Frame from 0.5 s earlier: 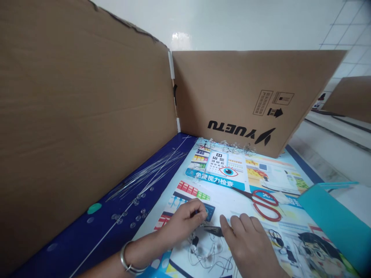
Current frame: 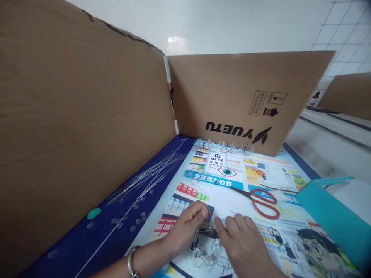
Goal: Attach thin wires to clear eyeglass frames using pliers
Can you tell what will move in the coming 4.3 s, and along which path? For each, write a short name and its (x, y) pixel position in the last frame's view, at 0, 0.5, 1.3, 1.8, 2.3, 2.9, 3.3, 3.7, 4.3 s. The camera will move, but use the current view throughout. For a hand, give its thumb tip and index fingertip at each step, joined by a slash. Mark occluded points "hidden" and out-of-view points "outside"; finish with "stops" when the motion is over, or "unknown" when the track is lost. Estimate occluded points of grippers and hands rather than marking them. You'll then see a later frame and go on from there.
yellow-handled pliers: (215, 233) (218, 236) (217, 239) (217, 238) (225, 225) (215, 217) stops
left hand: (207, 208)/(209, 219) (204, 216)/(202, 222) (203, 221)/(204, 226) (201, 224)/(204, 226) (200, 222)/(204, 224) (200, 225)/(203, 224) (197, 230)/(202, 227) (200, 229)/(205, 226) (198, 227)/(203, 228)
right hand: (226, 233)/(216, 220) (230, 234)/(220, 221) (228, 236)/(221, 227) (227, 236)/(219, 226) (228, 227)/(223, 223) (213, 222)/(212, 224) (214, 222)/(213, 224) (213, 220)/(210, 220) (215, 223)/(211, 220)

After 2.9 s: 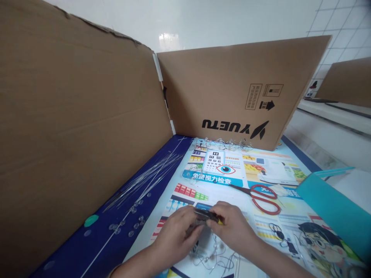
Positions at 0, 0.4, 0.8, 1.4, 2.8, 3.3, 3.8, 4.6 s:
yellow-handled pliers: (214, 217) (215, 217) (214, 217) (213, 218) (218, 237) (218, 230) (215, 229) (214, 231)
left hand: (199, 225)/(202, 225) (197, 231)/(201, 228) (199, 230)/(204, 226) (198, 228)/(202, 229) (198, 223)/(201, 228) (196, 224)/(198, 229) (197, 223)/(199, 228) (191, 225)/(198, 227)
right hand: (212, 221)/(211, 224) (214, 222)/(212, 224) (213, 220)/(210, 220) (214, 222)/(210, 220) (226, 237)/(224, 239) (229, 232)/(223, 222) (226, 233)/(221, 224) (225, 236)/(219, 227)

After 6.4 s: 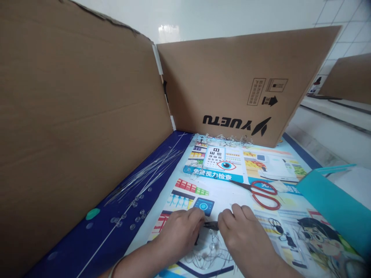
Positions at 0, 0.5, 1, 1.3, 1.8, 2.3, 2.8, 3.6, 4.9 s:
yellow-handled pliers: (216, 225) (217, 226) (217, 227) (219, 229) (223, 221) (220, 225) (221, 224) (220, 225) (220, 228)
left hand: (198, 219)/(201, 224) (197, 219)/(200, 224) (196, 218)/(199, 222) (196, 222)/(198, 226) (196, 222)/(199, 226) (197, 223)/(199, 228) (195, 223)/(199, 227) (196, 222)/(199, 227) (197, 226)/(199, 232)
right hand: (226, 225)/(224, 224) (228, 226)/(225, 224) (228, 228)/(225, 226) (228, 225)/(226, 226) (233, 217)/(232, 221) (229, 223)/(228, 225) stops

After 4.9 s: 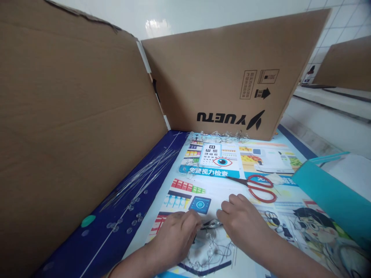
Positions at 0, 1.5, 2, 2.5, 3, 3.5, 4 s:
yellow-handled pliers: (217, 224) (216, 223) (219, 218) (216, 227) (214, 228) (213, 230) (213, 231)
right hand: (224, 217)/(225, 223) (227, 215)/(225, 218) (228, 211)/(228, 216) (226, 218)/(225, 221) (224, 224)/(222, 224) (225, 229)/(222, 227) (225, 230)/(223, 228)

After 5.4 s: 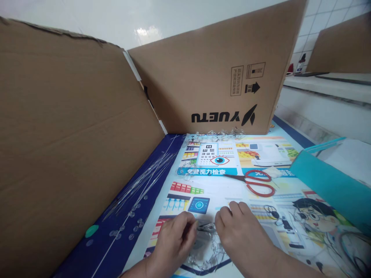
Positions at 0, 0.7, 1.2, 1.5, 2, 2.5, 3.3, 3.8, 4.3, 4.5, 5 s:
yellow-handled pliers: (212, 228) (211, 229) (211, 230) (211, 229) (212, 231) (212, 231) (213, 228) (213, 228) (224, 216) (221, 220) (216, 227)
left hand: (193, 224)/(193, 230) (192, 227)/(195, 233) (192, 226)/(195, 231) (192, 226)/(194, 231) (191, 230)/(195, 236) (190, 230)/(195, 237) (191, 227)/(196, 232) (191, 229)/(198, 232) (189, 225)/(194, 230) (189, 228)/(196, 230) (191, 231)/(198, 233)
right hand: (223, 226)/(222, 225) (224, 227)/(221, 224) (221, 229)/(221, 226) (222, 228)/(222, 227) (223, 229)/(222, 229) (224, 229)/(222, 229) (225, 228)/(223, 227) (224, 227)/(223, 227) (239, 211)/(236, 216) (235, 215)/(233, 220) (227, 220)/(228, 225)

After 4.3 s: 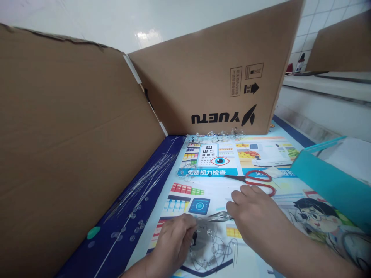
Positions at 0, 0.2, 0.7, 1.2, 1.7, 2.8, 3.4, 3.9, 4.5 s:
yellow-handled pliers: (224, 216) (222, 221) (217, 228) (216, 228) (215, 228) (225, 223) (227, 223) (226, 223) (227, 228)
left hand: (190, 226)/(195, 231) (189, 228)/(196, 230) (191, 232)/(199, 234) (191, 235)/(200, 233) (191, 236)/(200, 234) (188, 223)/(191, 226) (190, 225)/(192, 228) (190, 221)/(194, 223) (194, 229)/(200, 231)
right hand: (239, 211)/(237, 217) (236, 215)/(234, 220) (228, 220)/(228, 225) (228, 222)/(228, 226) (228, 221)/(228, 226) (234, 223)/(229, 226) (232, 224)/(223, 222) (228, 229)/(231, 225) (230, 234)/(235, 232)

